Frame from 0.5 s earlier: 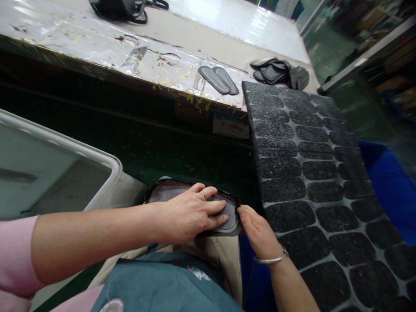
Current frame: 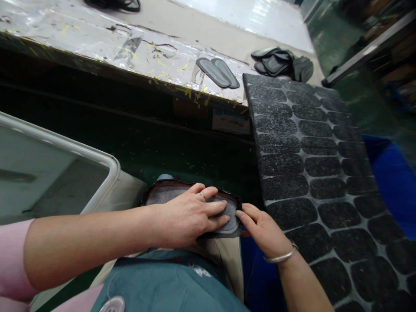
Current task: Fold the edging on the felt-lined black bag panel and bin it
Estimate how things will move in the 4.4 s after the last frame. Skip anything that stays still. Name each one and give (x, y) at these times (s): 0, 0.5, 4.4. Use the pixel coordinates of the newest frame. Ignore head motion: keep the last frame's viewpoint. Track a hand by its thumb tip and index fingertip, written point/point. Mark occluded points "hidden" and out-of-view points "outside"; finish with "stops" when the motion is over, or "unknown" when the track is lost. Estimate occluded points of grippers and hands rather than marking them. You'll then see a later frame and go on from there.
felt-lined black bag panel: (194, 208) (195, 207) (202, 211)
left hand: (210, 233)/(230, 221) (207, 232)/(230, 220) (157, 194)/(161, 188)
right hand: (237, 211)/(229, 212) (238, 212)/(232, 215) (234, 218)/(232, 224)

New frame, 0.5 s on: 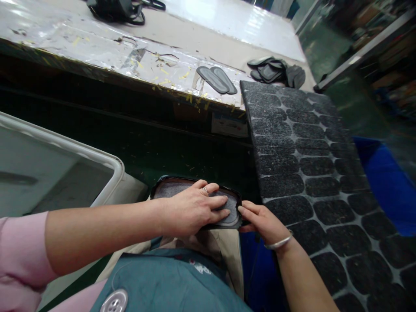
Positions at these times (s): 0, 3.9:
left hand: (209, 225)/(230, 214) (164, 190)/(167, 185)

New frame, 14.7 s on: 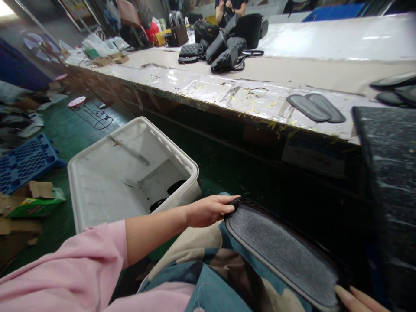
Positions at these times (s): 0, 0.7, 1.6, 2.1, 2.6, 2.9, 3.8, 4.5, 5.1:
felt-lined black bag panel: (283, 250) (283, 255) (275, 245) (283, 248) (282, 243) (284, 242) (283, 242) (279, 251) (277, 248)
left hand: (239, 210)/(249, 202) (235, 206)/(245, 200) (241, 209)/(247, 198) (242, 241)/(250, 220) (262, 260)/(254, 255) (262, 256)/(251, 259) (264, 260)/(258, 258) (269, 212)/(279, 211) (264, 211)/(270, 215)

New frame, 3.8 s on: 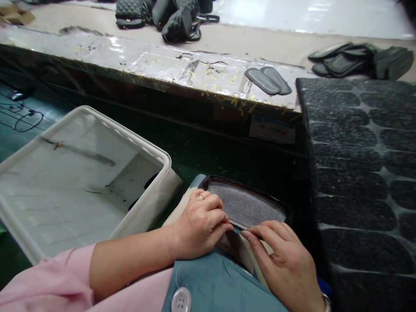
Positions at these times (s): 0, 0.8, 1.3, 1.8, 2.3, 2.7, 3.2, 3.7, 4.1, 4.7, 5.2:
felt-lined black bag panel: (246, 205) (244, 213) (242, 211) (242, 213) (243, 213) (243, 212) (242, 210) (243, 212) stops
left hand: (232, 224)/(228, 224) (234, 183)/(242, 180) (229, 184)/(235, 186) (238, 190)/(244, 183) (235, 185)/(236, 189) (236, 184)/(242, 183) (230, 178)/(237, 182) (229, 181)/(241, 185) (229, 185)/(241, 190) (228, 191)/(238, 194) (227, 196)/(241, 194)
right hand: (249, 234)/(250, 238) (263, 194)/(256, 185) (264, 196)/(254, 190) (258, 194)/(250, 182) (260, 194)/(249, 186) (261, 195)/(250, 184) (254, 189)/(244, 184) (258, 194)/(246, 185) (263, 196)/(249, 191) (264, 197)/(245, 196) (266, 202)/(243, 193)

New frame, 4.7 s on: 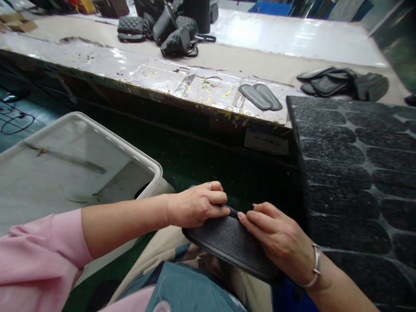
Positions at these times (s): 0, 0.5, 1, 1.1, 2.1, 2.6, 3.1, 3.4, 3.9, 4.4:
left hand: (216, 213)/(227, 216) (215, 218)/(230, 216) (215, 222)/(228, 216) (215, 220)/(228, 216) (200, 203)/(217, 189) (206, 207)/(215, 207) (205, 214)/(222, 209) (199, 208)/(222, 209) (197, 209)/(223, 212) (200, 211)/(223, 211)
right hand: (254, 222)/(235, 219) (256, 227)/(233, 215) (266, 228)/(239, 214) (269, 231)/(246, 218) (262, 227)/(237, 215) (262, 228)/(237, 215) (259, 230)/(236, 217) (269, 231)/(250, 213) (275, 236)/(251, 225) (273, 236)/(245, 218)

